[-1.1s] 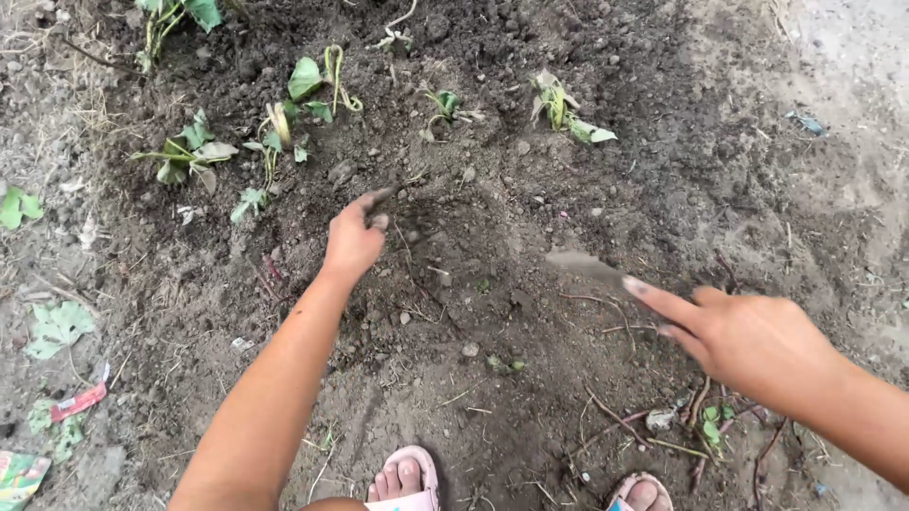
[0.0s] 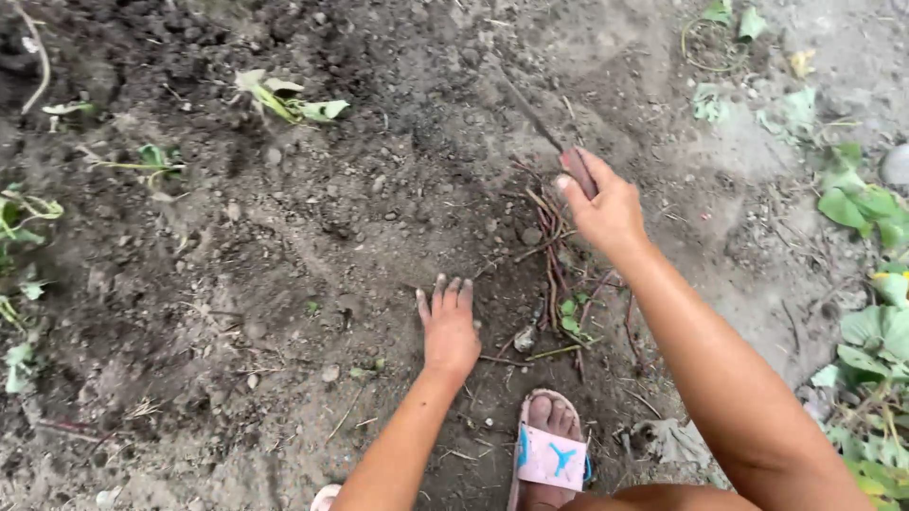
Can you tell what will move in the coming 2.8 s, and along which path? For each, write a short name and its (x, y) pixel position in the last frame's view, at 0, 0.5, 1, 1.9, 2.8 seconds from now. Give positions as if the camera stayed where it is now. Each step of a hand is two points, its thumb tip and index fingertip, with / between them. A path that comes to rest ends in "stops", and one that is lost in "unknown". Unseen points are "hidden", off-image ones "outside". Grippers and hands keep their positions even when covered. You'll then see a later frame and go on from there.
machete-like knife with reddish handle: (551, 139) (607, 165) (609, 179) stops
thin curved twig: hidden (512, 268) (471, 252) (449, 225) (486, 243)
pale brown stem cutting: (541, 206) (541, 206) (541, 206) (541, 210) (514, 233)
left hand: (473, 324)/(468, 286) (492, 284)/(494, 275) (483, 268)/(483, 258) (459, 252)/(459, 247) (496, 282)/(494, 271)
right hand: (559, 184)/(576, 153) (574, 227)/(564, 218) (550, 240)/(546, 229) (544, 242)/(551, 229) (516, 230)/(514, 226)

